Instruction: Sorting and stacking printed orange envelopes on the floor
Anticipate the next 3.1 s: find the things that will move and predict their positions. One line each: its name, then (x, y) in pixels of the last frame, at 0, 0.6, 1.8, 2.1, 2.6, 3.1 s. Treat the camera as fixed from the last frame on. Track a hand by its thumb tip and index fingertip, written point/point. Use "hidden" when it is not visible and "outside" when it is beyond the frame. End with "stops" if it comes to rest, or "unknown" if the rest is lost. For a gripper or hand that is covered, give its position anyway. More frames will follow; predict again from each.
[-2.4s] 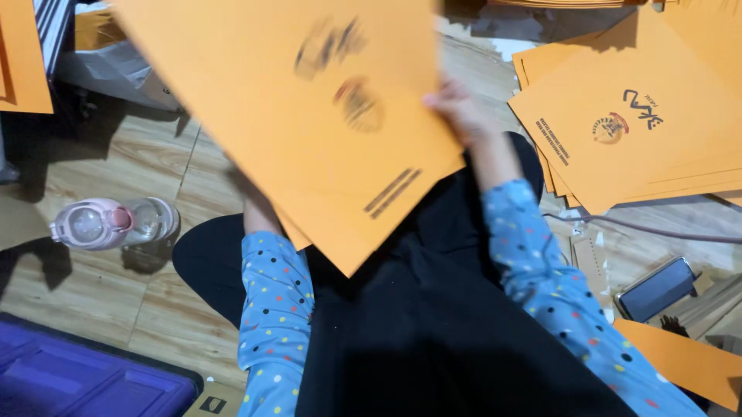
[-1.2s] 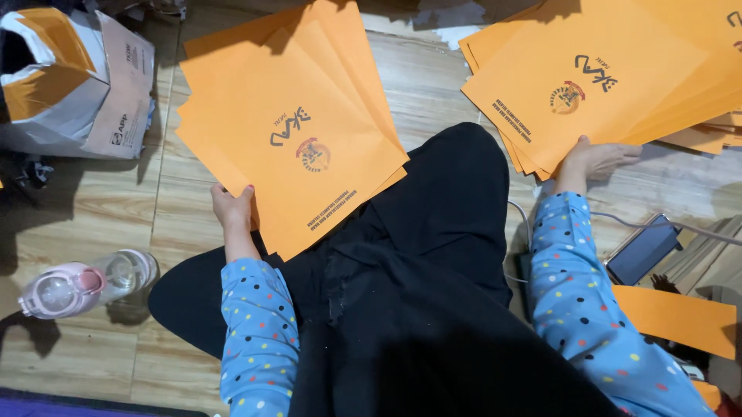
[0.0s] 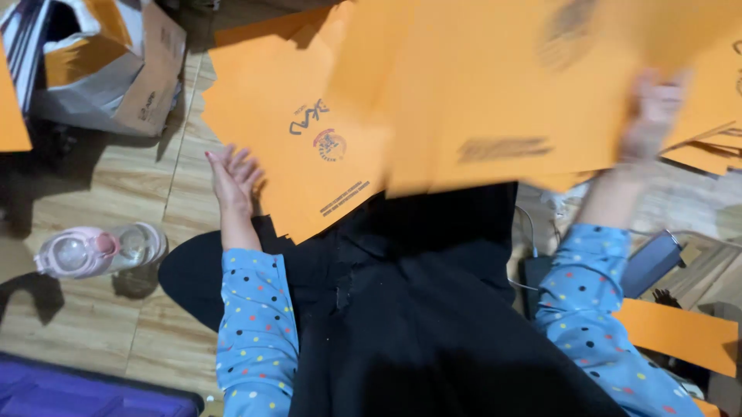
bunch of printed orange envelopes: (510, 81) (341, 143) (355, 150) (399, 125) (385, 126) (549, 67)
left hand: (210, 151)/(219, 147) (274, 158)/(248, 140) (292, 164)/(284, 160) (287, 162)/(288, 164) (318, 170)/(299, 179) (263, 176)/(261, 182)
right hand: (607, 89)/(611, 99) (417, 122)/(421, 83) (407, 130)/(410, 120) (444, 97)/(452, 98) (456, 99)/(453, 86) (651, 61)/(661, 59)

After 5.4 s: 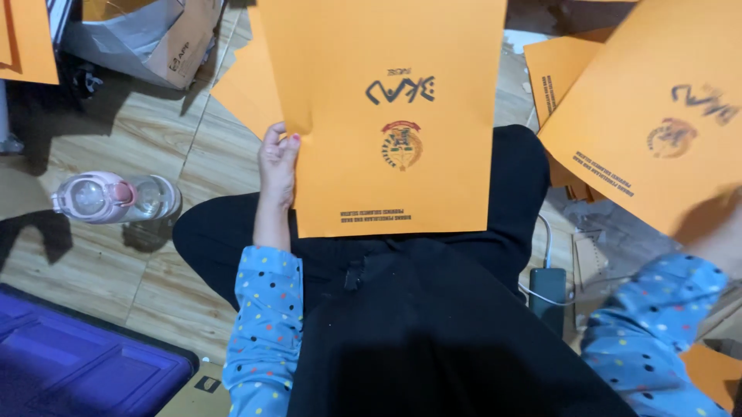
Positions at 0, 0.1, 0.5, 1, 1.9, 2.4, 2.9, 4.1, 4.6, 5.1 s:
bunch of printed orange envelopes: (392, 116) (412, 115) (406, 128) (405, 130) (431, 110) (422, 107) (404, 100) (474, 91) (424, 83) (320, 84)
printed orange envelope: hidden hidden hidden hidden hidden hidden hidden (316, 106) (295, 119) hidden
left hand: (297, 136)/(293, 126) (315, 134)/(312, 125) (328, 145)/(321, 123) (334, 153)/(328, 149) (349, 158)/(333, 151) (349, 137)/(332, 124) (326, 123)/(324, 124) (247, 146)/(245, 139) (280, 143)/(275, 139) (301, 150)/(275, 137)

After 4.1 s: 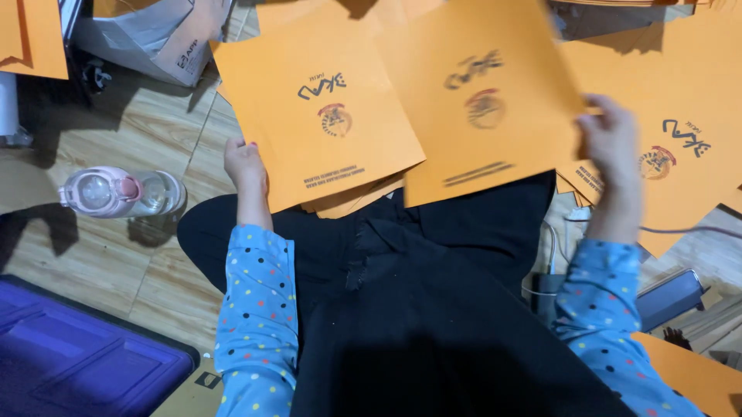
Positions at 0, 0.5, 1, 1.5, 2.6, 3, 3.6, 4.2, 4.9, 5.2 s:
bunch of printed orange envelopes: (481, 95) (431, 86) (327, 85) (327, 85) (327, 85) (327, 85) hidden hidden hidden hidden
bunch of printed orange envelopes: (670, 151) (670, 151) (670, 151) (676, 143) (689, 106) (512, 58) (379, 81) (376, 80) (397, 86) (505, 94)
printed orange envelope: (322, 107) (301, 119) hidden hidden hidden hidden hidden hidden hidden hidden
printed orange envelope: hidden hidden hidden hidden hidden hidden hidden hidden (211, 101) (272, 90)
left hand: (253, 144)/(251, 138) (286, 142)/(281, 138) (306, 150)/(281, 136) (312, 159)/(278, 138) (311, 158)/(276, 138) (312, 112)/(321, 107) (323, 154)/(305, 133) (306, 148)/(302, 149) (111, 194)/(99, 189) (188, 171)/(177, 165)
right hand: (574, 125)/(576, 106) (561, 102)/(568, 87) (611, 118)/(659, 120) (646, 190)/(712, 221) outside (597, 82)/(641, 87) (459, 119)/(457, 101) (458, 119)/(458, 100) (483, 120)/(476, 107) (636, 108)/(626, 96)

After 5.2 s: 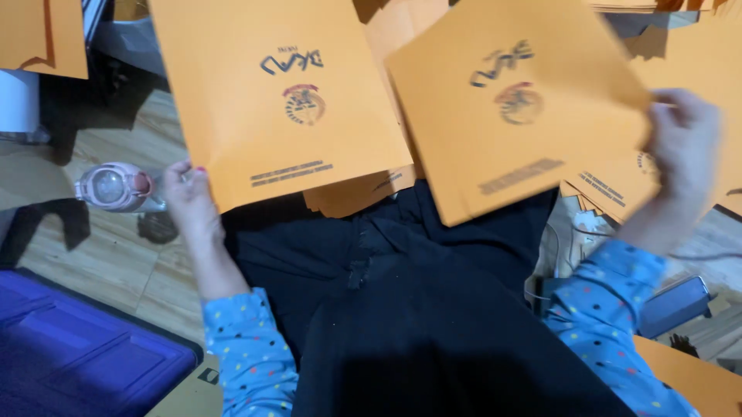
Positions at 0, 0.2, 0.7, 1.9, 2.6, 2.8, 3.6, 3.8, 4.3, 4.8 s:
bunch of printed orange envelopes: (512, 98) (594, 85) (361, 92) (372, 92) (358, 94) (358, 94) (358, 94) (358, 94) hidden hidden
printed orange envelope: (284, 93) (334, 97) hidden hidden hidden hidden hidden hidden hidden hidden
bunch of printed orange envelopes: (669, 144) (669, 144) (669, 144) (669, 144) (668, 138) (667, 138) (716, 48) (466, 51) (360, 97) (356, 94)
left hand: (201, 170)/(191, 164) (259, 153)/(254, 148) (287, 149)/(293, 151) (303, 134)/(280, 130) (313, 144)/(273, 128) (312, 145)/(273, 128) (317, 117)/(290, 100) (280, 94)/(301, 93) (301, 147)/(286, 125) (290, 134)/(286, 130)
right hand: (643, 112)/(634, 101) (689, 115)/(687, 108) (456, 111)/(453, 106) (446, 113)/(449, 115) (652, 189)/(710, 213) (657, 191)/(723, 216) outside (547, 56)/(559, 67) (425, 136)/(438, 112) (426, 132)/(439, 117)

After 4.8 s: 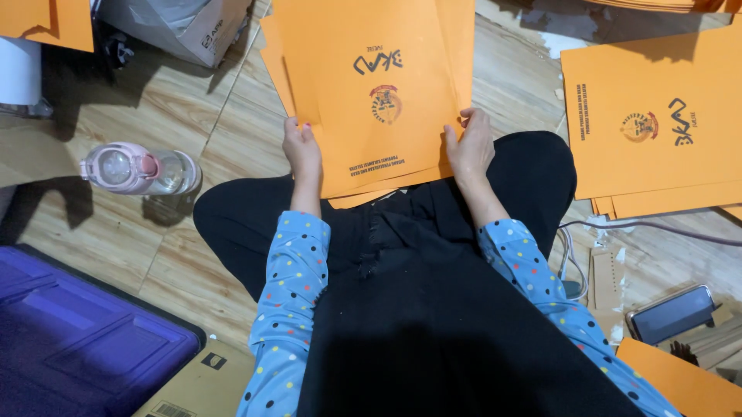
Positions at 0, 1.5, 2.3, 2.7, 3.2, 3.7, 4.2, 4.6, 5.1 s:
printed orange envelope: (655, 122) (655, 122) (666, 120) (662, 114) (714, 73) (376, 108) (371, 100) stops
printed orange envelope: hidden hidden hidden hidden hidden (704, 133) (710, 137) (711, 132) (732, 105)
left hand: (306, 124)/(301, 120) (286, 112)/(299, 129) (310, 139)/(294, 115) (309, 140)/(290, 115) (304, 137)/(290, 108) (277, 113)/(278, 115) (310, 127)/(290, 123) (314, 128)/(290, 118) (314, 134)/(287, 119)
right hand: (447, 130)/(462, 116) (465, 116)/(468, 107) (664, 164)/(661, 188) (628, 152)/(662, 189) outside (435, 106)/(443, 93) (653, 173)/(704, 210) (675, 189)/(703, 205) outside

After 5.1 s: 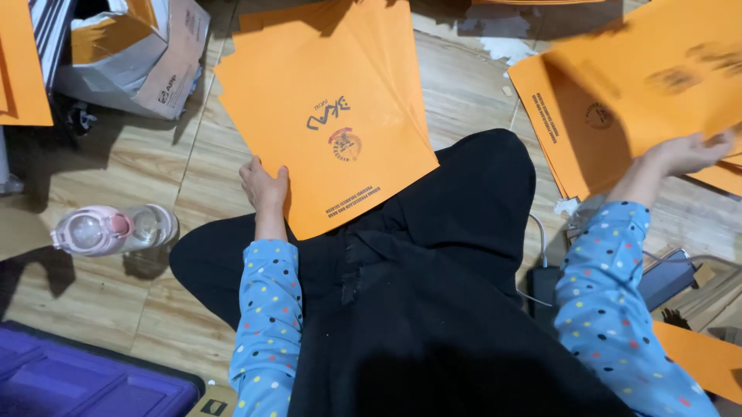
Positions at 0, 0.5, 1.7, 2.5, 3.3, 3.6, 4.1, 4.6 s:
printed orange envelope: (661, 81) (532, 58) (334, 117) (334, 117) hidden hidden hidden hidden
printed orange envelope: (586, 122) (586, 122) (624, 101) (665, 72) (315, 119) (273, 108) (324, 116) hidden
bunch of printed orange envelopes: hidden hidden hidden hidden hidden (395, 105) (499, 60) (327, 132)
left hand: (282, 169)/(254, 160) (258, 157)/(251, 158) (291, 172)/(259, 160) (280, 167)/(255, 158) (276, 158)/(261, 147) (219, 150)/(198, 138) (267, 152)/(257, 138) (239, 156)/(253, 157)
right hand: (712, 142)/(708, 135) (576, 98)/(601, 52) (611, 131)/(656, 149) outside (420, 118)/(419, 101) (441, 116)/(438, 98) (612, 58)/(627, 33) (408, 132)/(411, 115)

